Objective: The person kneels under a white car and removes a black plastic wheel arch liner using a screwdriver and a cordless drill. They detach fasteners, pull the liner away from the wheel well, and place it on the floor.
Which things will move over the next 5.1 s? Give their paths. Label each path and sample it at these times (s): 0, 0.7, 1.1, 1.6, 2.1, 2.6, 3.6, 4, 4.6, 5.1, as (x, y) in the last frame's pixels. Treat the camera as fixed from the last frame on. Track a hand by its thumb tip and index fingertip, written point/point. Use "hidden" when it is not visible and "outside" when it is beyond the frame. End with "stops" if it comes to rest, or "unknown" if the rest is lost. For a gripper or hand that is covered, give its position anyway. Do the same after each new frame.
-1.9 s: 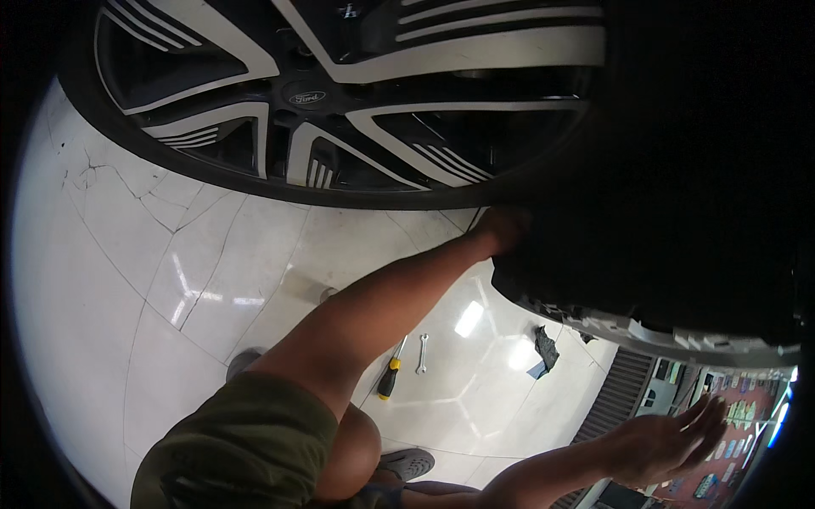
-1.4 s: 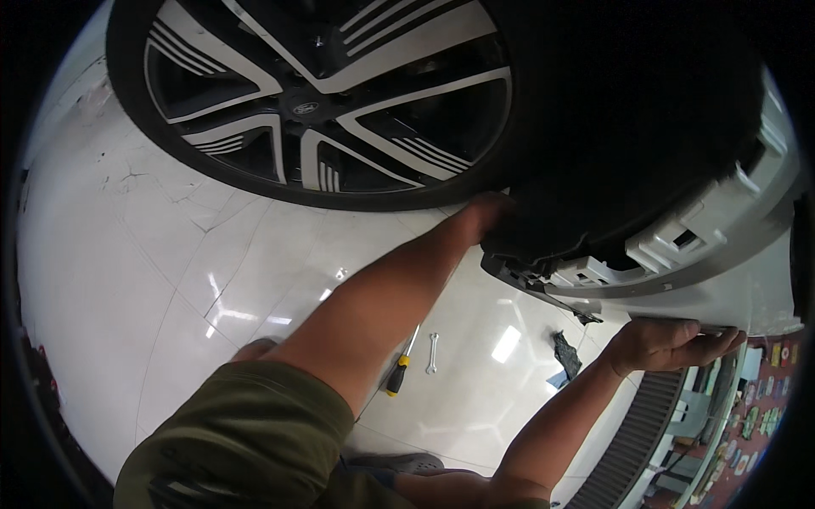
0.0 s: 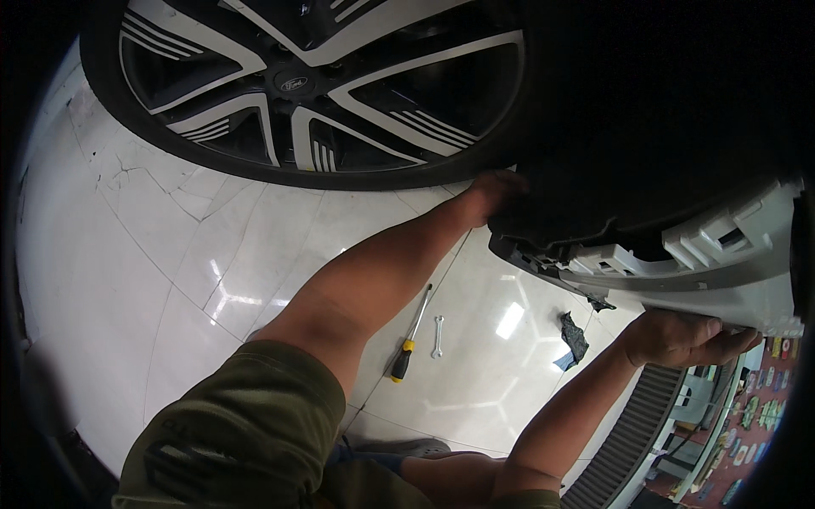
black plastic wheel arch liner: (624, 172) (625, 178) (632, 176) (627, 169) (626, 171) (625, 165) (614, 167) (590, 156) (593, 157) (609, 161)

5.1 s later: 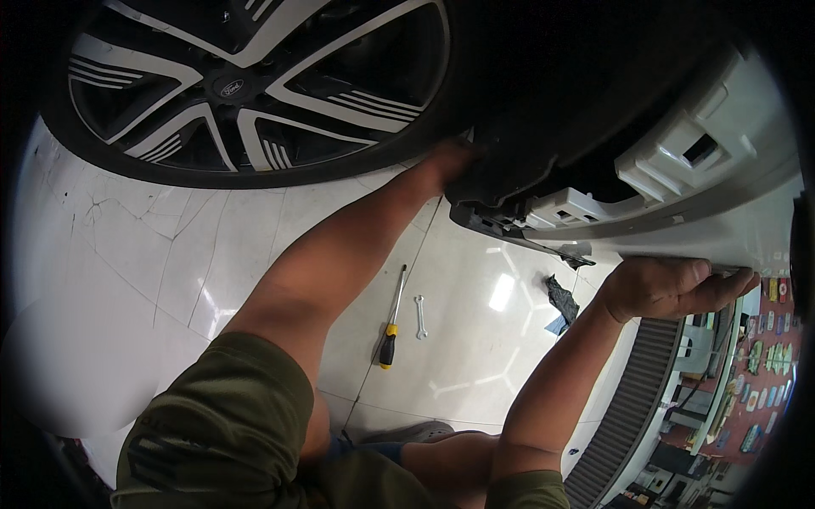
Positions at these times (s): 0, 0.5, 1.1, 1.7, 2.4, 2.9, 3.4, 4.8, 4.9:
small silver wrench: (420, 317) (420, 317) (420, 317) (420, 317) (420, 317) (420, 317) (420, 317) (404, 319) (404, 318)
black plastic wheel arch liner: (567, 112) (562, 106) (566, 104) (564, 102) (560, 107) (583, 93) (553, 97) (529, 55) (529, 55)
left hand: (488, 152)/(492, 156) (486, 153)/(491, 160) (486, 149)/(495, 158) (492, 155)/(492, 156) (484, 141)/(484, 146) (484, 153)/(490, 160) (498, 152)/(496, 159) (185, 241)/(182, 240) (187, 228)/(184, 224)
right hand: (704, 265)/(754, 267) (704, 264)/(755, 264) (704, 266)/(755, 266) (702, 263)/(754, 268) (699, 264)/(750, 264) (706, 266)/(752, 266) (711, 266)/(755, 268) (410, 328)/(418, 327) (413, 327)/(421, 327)

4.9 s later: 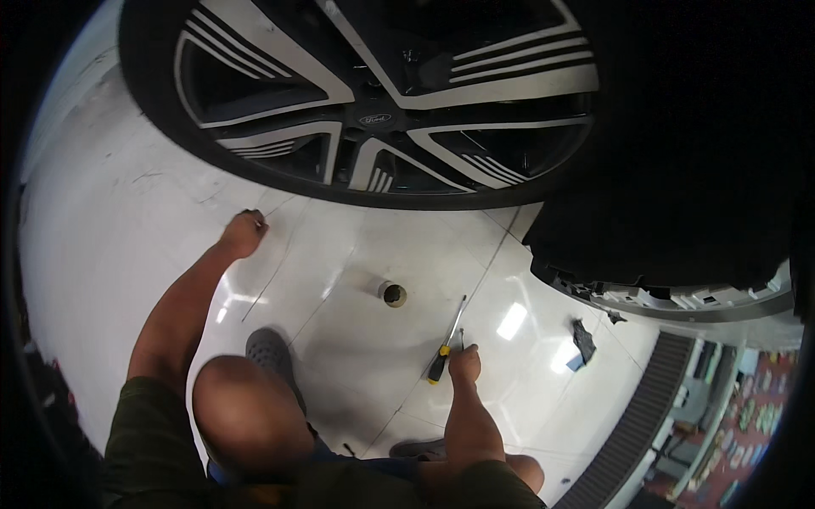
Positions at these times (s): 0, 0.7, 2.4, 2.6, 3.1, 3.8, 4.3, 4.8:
small silver wrench: (461, 342) (584, 231) (553, 228) (555, 232) (562, 230) hidden hidden hidden
left hand: (264, 225)/(260, 221) (256, 236)/(254, 217) (554, 241)/(557, 232) (555, 238)/(555, 237) (553, 235)/(556, 233) (569, 217)/(565, 208) (573, 224)/(574, 217) (554, 236)/(553, 226)
right hand: (463, 350)/(468, 351) (600, 224)/(602, 226) unknown

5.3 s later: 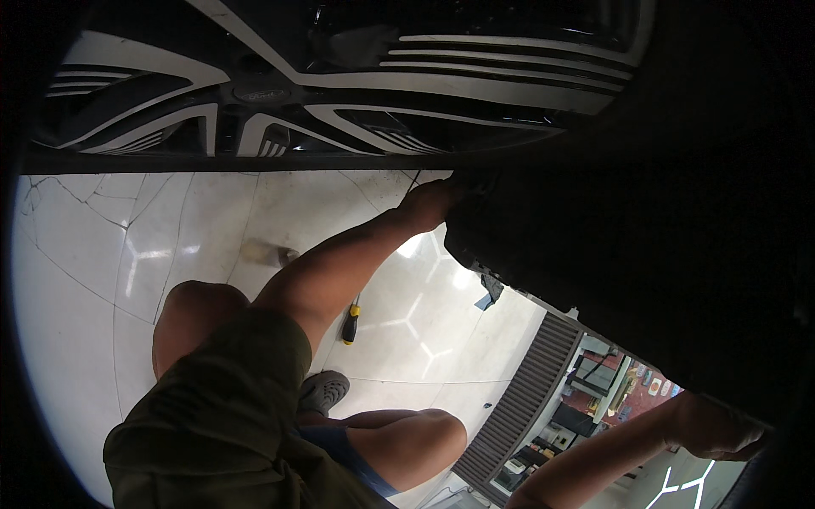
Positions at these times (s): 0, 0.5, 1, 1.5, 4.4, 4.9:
left hand: (459, 202)/(474, 188) (464, 208)/(482, 189) (447, 208)/(461, 204) (467, 200)/(468, 201) (449, 223)/(470, 203) (434, 207)/(470, 192)
right hand: (753, 370)/(748, 402) (753, 377)/(744, 417) (754, 390)/(743, 424) (752, 369)/(747, 414) unknown

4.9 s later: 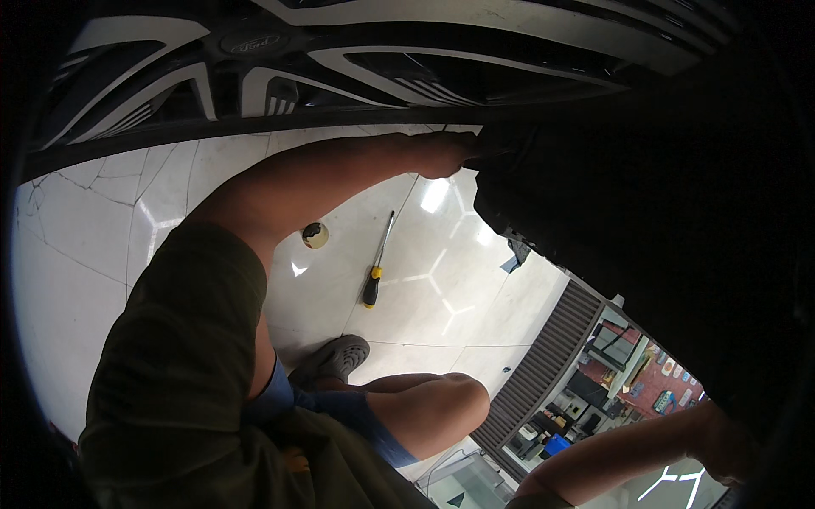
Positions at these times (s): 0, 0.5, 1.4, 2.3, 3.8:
small silver wrench: (492, 155) hidden hidden hidden (452, 169)
black plastic wheel arch liner: (632, 235) (632, 235) (638, 230) (658, 246) (661, 247)
left hand: (459, 162)/(499, 147) (489, 140)/(483, 127) (538, 131)/(534, 115) (549, 140)/(548, 123) (463, 171)/(463, 171)

